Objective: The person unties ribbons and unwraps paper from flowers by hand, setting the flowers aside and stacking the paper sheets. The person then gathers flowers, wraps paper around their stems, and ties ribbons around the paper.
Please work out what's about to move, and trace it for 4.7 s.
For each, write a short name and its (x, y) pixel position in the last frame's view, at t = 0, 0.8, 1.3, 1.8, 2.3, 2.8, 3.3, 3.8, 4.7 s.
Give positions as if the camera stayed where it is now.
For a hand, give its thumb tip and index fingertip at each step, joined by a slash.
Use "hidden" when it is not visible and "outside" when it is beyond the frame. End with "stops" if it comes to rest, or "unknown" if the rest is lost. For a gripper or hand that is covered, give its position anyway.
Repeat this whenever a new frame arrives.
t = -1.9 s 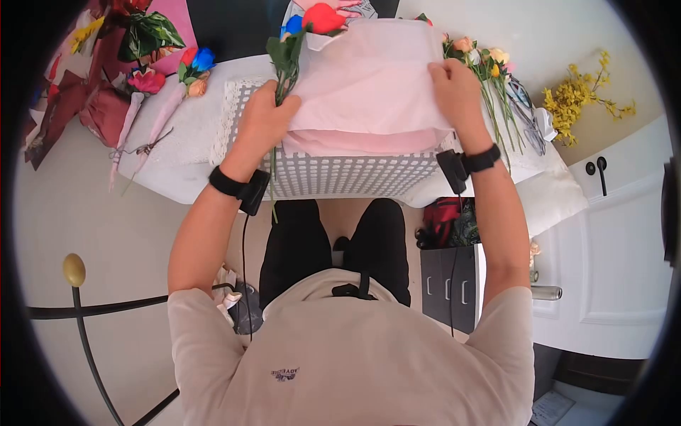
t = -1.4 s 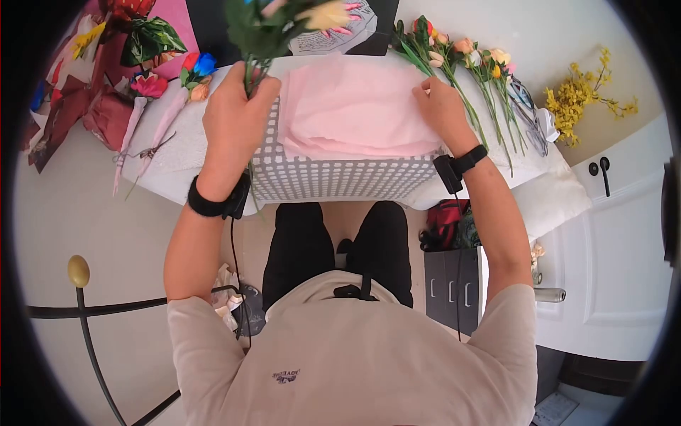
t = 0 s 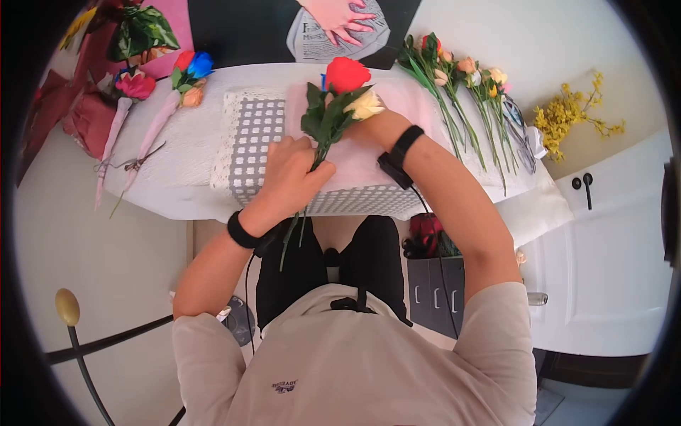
red, blue and cream rose bunch: (330, 115) (336, 116) (323, 69) (525, 120) (543, 131) (543, 104) (512, 107) (511, 109) (511, 125)
pink paper sheet: (367, 138) (374, 126) (358, 123) stops
left hand: (325, 165)/(313, 171) (324, 161)/(314, 163) (303, 129)/(290, 135) (507, 162)/(500, 178) (523, 162)/(508, 178) (433, 135)/(423, 131) (289, 135)/(287, 138) (290, 138)/(287, 142) (198, 153)/(187, 152)
right hand: (326, 115)/(316, 99) (399, 156)/(403, 141) (423, 155)/(422, 143) (472, 193)/(466, 164) (511, 179)/(495, 172) (525, 110)/(514, 110) (493, 108)/(486, 108) (492, 107)/(487, 117) (494, 141)/(488, 152)

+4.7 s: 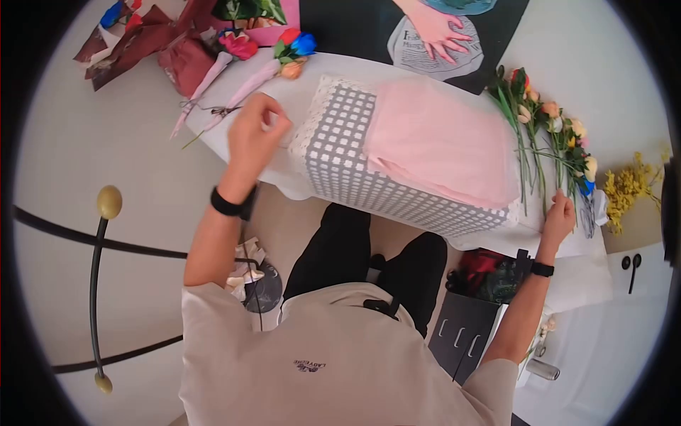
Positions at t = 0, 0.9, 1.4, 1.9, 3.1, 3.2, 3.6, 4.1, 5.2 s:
red, blue and peach rose bunch: (289, 53) outside (580, 187) (537, 120) hidden hidden (539, 103) (551, 120) (537, 110)
pink paper sheet: (253, 83) (294, 50) (519, 215) (489, 166) (463, 137) (468, 139) (481, 155) (491, 172) (482, 163)
brown ribbon: (220, 111) (290, 122) (466, 241) (458, 210) (438, 201) (436, 202) (438, 212) (438, 218) (438, 222)
left hand: (286, 116)/(276, 111) (277, 97)/(278, 92) (454, 237)/(453, 237) (436, 226)/(441, 235) (420, 211)/(412, 228) (420, 212)/(419, 230) (424, 220)/(427, 232) (423, 224)/(429, 237) (429, 221)/(439, 231)
right hand: (561, 191)/(553, 201) (571, 206)/(563, 208) (518, 214)/(511, 207) (478, 213)/(480, 205) (516, 233)/(518, 234) (482, 233)/(490, 233) (443, 226)/(454, 219) (444, 230)/(454, 226) (438, 234)/(448, 226)

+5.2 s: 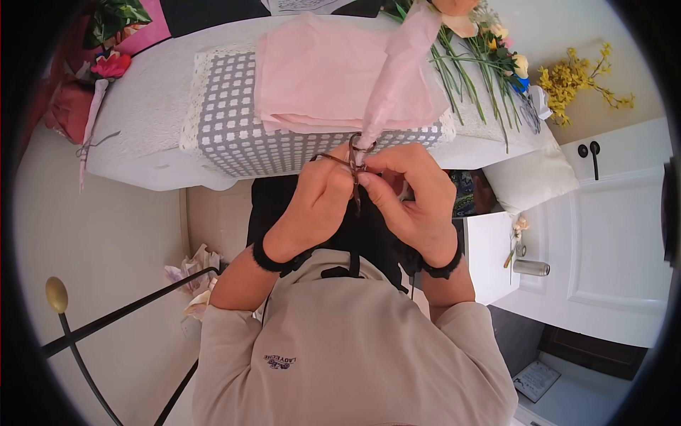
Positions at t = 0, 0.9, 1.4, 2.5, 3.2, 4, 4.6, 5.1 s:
red, blue and peach rose bunch: (447, 9) outside (398, 9) (445, 34) (462, 20) (340, 14) (297, 14) (270, 35)
pink paper sheet: (394, 79) (355, 99) (350, 98) (388, 112) (397, 124) (362, 121) (398, 124) (424, 127)
brown ribbon: (355, 164) (550, 102) (545, 82) (539, 114) stops
left hand: (349, 165)/(366, 172) (328, 167)/(327, 195) (331, 174)/(328, 199) (354, 191)/(346, 180) (336, 192)/(350, 199) (378, 147)/(360, 105) (376, 140)/(362, 100) (370, 123)/(357, 90)
right hand: (366, 175)/(373, 163) (589, 95)/(589, 100) (575, 85)/(574, 84) (359, 173)/(357, 149) (377, 171)/(374, 150) (380, 178)/(371, 164) (431, 181)/(428, 165) (486, 173)/(480, 152)

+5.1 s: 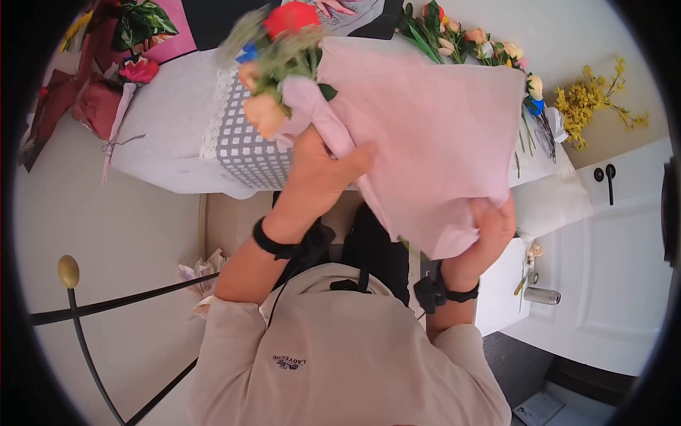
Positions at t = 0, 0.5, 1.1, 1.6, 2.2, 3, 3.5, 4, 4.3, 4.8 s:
red, blue and peach rose bunch: (279, 62) (295, 79) (286, 94) (262, 67) (304, 9) (334, 66) (324, 77) (318, 102) (325, 110) (326, 120)
pink paper sheet: (420, 151) (439, 155) (447, 151) (476, 140) (370, 61) (367, 94) (370, 90) (365, 92) (365, 97) (359, 97)
left hand: (368, 147)/(360, 114) (362, 146)/(359, 120) (360, 141)/(352, 112) (304, 125)/(306, 127) (290, 52)/(296, 64) (295, 91)/(304, 85) (285, 112)/(298, 98) (285, 128)/(289, 129) (296, 133)/(290, 135) (291, 139)/(288, 131)
right hand: (480, 198)/(476, 177) (517, 198)/(504, 167) (527, 198)/(519, 175) (547, 172)/(540, 151) (442, 50)/(440, 53) (415, 87)/(409, 90) (422, 101)/(426, 93) (425, 114)/(435, 94) (428, 115)/(430, 94) (421, 139)/(421, 134)

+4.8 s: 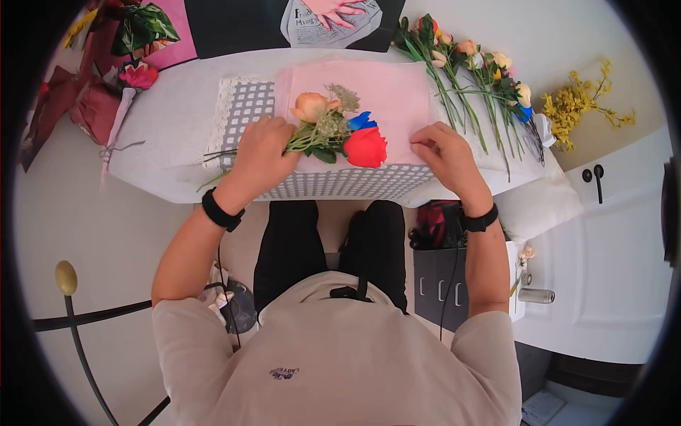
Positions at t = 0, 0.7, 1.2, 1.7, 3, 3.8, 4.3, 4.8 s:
red, blue and peach rose bunch: (328, 130) (317, 140) (316, 133) (332, 136) (518, 57) (528, 67) (503, 81) (488, 72)
pink paper sheet: (356, 109) (333, 103) (343, 111) (354, 108) stops
left hand: (294, 148)/(291, 140) (292, 155)/(289, 143) (290, 155)/(290, 139) (291, 152)/(292, 140) (523, 95)/(506, 116) (355, 96)/(353, 96) (225, 143)/(223, 144) (151, 131)/(143, 135)
right hand: (418, 148)/(418, 143) (329, 85)/(326, 84) (296, 86)/(303, 87) (341, 66)/(335, 65) (477, 148)/(467, 134) (521, 98)/(523, 105) (494, 106)/(502, 113) (484, 127)/(487, 120)

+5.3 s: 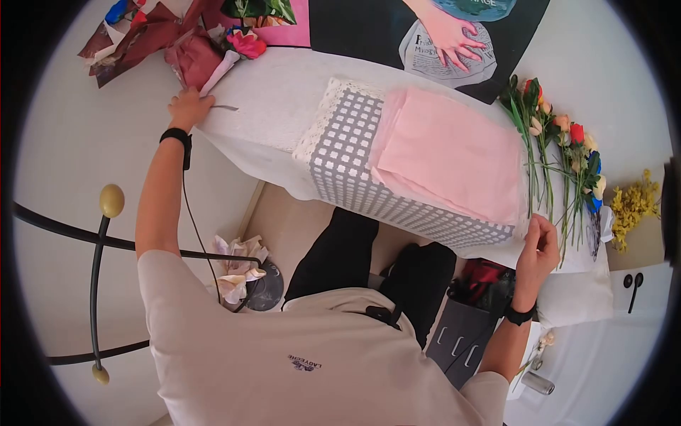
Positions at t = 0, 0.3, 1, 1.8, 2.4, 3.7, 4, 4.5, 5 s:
magenta and blue flower bouquet in pink paper: (222, 66) (227, 57) (552, 192) (537, 158) (526, 132) (545, 175) (545, 199) (551, 169) (551, 176)
gray ribbon: (217, 106) (217, 106) (456, 206) (455, 198) (457, 192) (460, 217) (465, 220) (464, 230) (481, 262)
left hand: (209, 100)/(193, 94) (208, 85)/(197, 84) (467, 227)/(472, 187) (448, 202)/(449, 218) (444, 188)/(455, 205) (453, 217)/(464, 226) (457, 219)/(459, 233) (468, 207)/(478, 226) (474, 204)/(480, 229)
right hand: (536, 221)/(535, 217) (529, 226)/(528, 223) (506, 206)/(501, 207) (491, 212)/(487, 212) (523, 239)/(532, 238) (469, 235)/(478, 230) (478, 245)/(488, 247) (462, 273)/(468, 270) (502, 301)/(507, 299)

